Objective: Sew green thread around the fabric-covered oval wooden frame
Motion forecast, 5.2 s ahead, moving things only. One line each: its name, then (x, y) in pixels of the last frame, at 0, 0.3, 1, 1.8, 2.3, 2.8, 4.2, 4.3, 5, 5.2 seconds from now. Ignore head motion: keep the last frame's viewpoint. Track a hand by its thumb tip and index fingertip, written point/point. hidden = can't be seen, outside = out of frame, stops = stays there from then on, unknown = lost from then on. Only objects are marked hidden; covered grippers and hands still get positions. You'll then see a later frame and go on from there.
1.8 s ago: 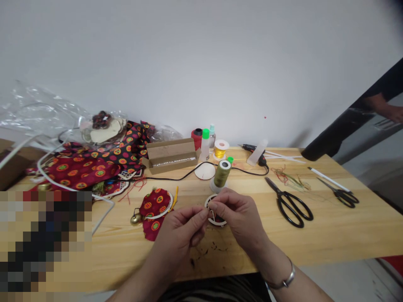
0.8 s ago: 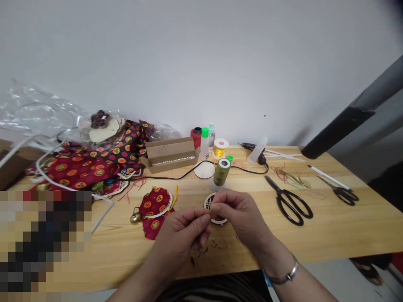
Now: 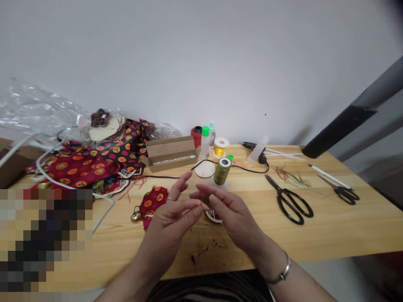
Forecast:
strand of green thread: (205, 206) (195, 201) (194, 194) (226, 201) (232, 212) (217, 211) (213, 214) stops
left hand: (202, 206)/(207, 209) (196, 202)/(198, 207) (154, 178)/(150, 180) (182, 220)/(185, 230) (179, 208)/(179, 214) (220, 215)/(227, 200) (213, 217)/(221, 215) (213, 219)/(222, 222) (210, 221)/(221, 217) (211, 221)/(222, 216)
right hand: (208, 197)/(197, 186) (197, 213)/(187, 221) (238, 199)/(238, 209) (273, 172)/(274, 185) (243, 193)/(246, 205) (221, 208)/(226, 225) (227, 200)/(215, 190) (218, 221)/(207, 202) (219, 214)/(214, 214) (219, 211)/(216, 215)

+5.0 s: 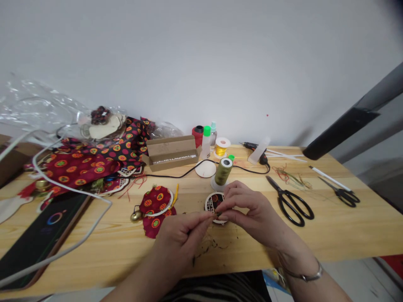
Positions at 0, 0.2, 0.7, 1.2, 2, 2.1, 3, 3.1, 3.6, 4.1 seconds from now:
large black scissors: (290, 201) (290, 201) (290, 201) (290, 201) (290, 201) (290, 201) (286, 198) (286, 197) (291, 213) (229, 237)
strand of green thread: (216, 215) (216, 215) (214, 226) (216, 218) (207, 236) (206, 235) (202, 235) (202, 234) (200, 233) (198, 231)
left hand: (212, 222)/(222, 218) (212, 222)/(224, 217) (200, 207)/(209, 191) (214, 216)/(222, 218) (212, 213)/(213, 222) (210, 211)/(210, 217) (202, 207)/(202, 211) (203, 207)/(203, 212) (202, 208)/(202, 213) (198, 207)/(199, 209)
right hand: (221, 215)/(216, 214) (220, 212)/(218, 216) (222, 212)/(222, 222) (220, 215)/(220, 224) (246, 195)/(239, 190) (268, 195)/(263, 191) (297, 206)/(291, 201) (296, 205)/(291, 202) (285, 222)/(282, 212) (227, 268)/(228, 250)

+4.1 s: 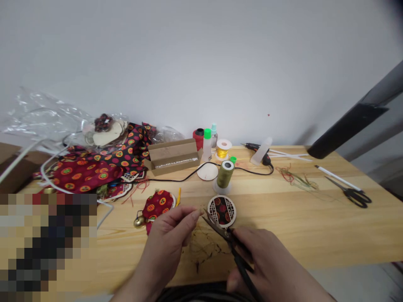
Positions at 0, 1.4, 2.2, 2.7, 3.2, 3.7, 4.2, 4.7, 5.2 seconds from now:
large black scissors: (232, 243) (226, 235) (285, 207) (291, 213) stops
strand of green thread: (200, 237) (203, 242) (198, 236) (198, 238) (201, 239) (209, 243) (209, 239) stops
sewing needle: hidden hidden hidden hidden hidden (220, 213) (220, 204) (209, 213) (209, 219)
left hand: (200, 212)/(202, 214) (207, 215)/(210, 216) (194, 208)/(195, 209) (193, 210)/(195, 210) (201, 214)/(204, 217) (217, 217)/(222, 221) (210, 211)/(210, 216) (203, 207)/(203, 211) (208, 209)/(209, 215)
right hand: (232, 274)/(232, 255) (216, 259)/(230, 249) (287, 208)/(288, 210) (239, 230)/(236, 237) (238, 227)/(236, 237) (230, 220)/(229, 230) (228, 204)/(221, 206) (212, 222)/(210, 214) (212, 224)/(212, 232)

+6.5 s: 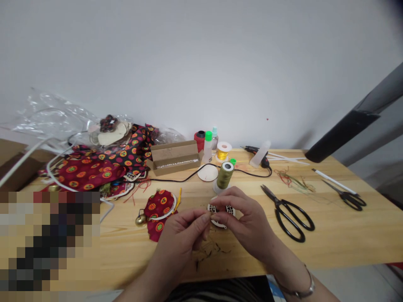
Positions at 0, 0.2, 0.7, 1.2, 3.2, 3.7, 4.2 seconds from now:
strand of green thread: (209, 235) (209, 235) (212, 215) (216, 216) (196, 204) (199, 180) (184, 216)
left hand: (212, 213)/(211, 228) (213, 214)/(212, 230) (213, 214)/(214, 231) (218, 217)/(221, 224) unknown
right hand: (214, 213)/(210, 206) (215, 214)/(208, 211) (215, 210)/(216, 217) (216, 206)/(216, 214) (220, 140)/(219, 148) (274, 128)/(271, 134) (255, 195)/(239, 189)

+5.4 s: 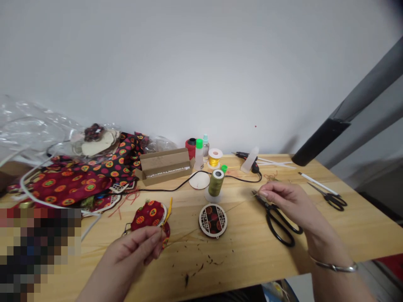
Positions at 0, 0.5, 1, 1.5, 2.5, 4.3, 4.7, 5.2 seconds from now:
large black scissors: (276, 220) (276, 220) (276, 220) (276, 220) (276, 220) (222, 260) (216, 254) (216, 251)
strand of green thread: (189, 232) (201, 247) (192, 264) (205, 256) (200, 261) (195, 263) stops
right hand: (260, 192)/(263, 201) (243, 196)/(243, 205) (226, 215)/(226, 226) (211, 229)/(211, 244) (220, 217)/(214, 222) (225, 288)/(213, 263) (218, 277)/(213, 267) (217, 281)/(220, 281)

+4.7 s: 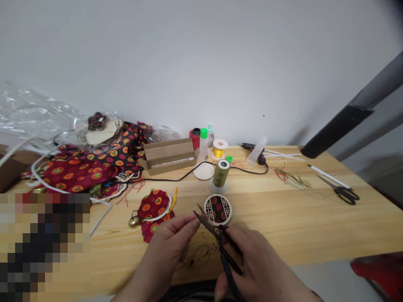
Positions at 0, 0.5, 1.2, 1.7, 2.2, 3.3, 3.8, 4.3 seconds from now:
large black scissors: (222, 242) (222, 239) (262, 251) (268, 197) (278, 208) stops
strand of green thread: (200, 250) (200, 250) (189, 254) (192, 254) (193, 255) (195, 254) (196, 252) hidden
left hand: (202, 217)/(206, 222) (201, 217)/(206, 221) (184, 207)/(186, 206) (189, 210)/(192, 210) (188, 211)/(192, 213) (190, 212)/(195, 215) (194, 207)/(200, 209) unknown
right hand: (223, 264)/(218, 254) (222, 267)/(225, 267) (271, 261)/(265, 260) (267, 213)/(261, 207) (215, 234)/(215, 236) unknown

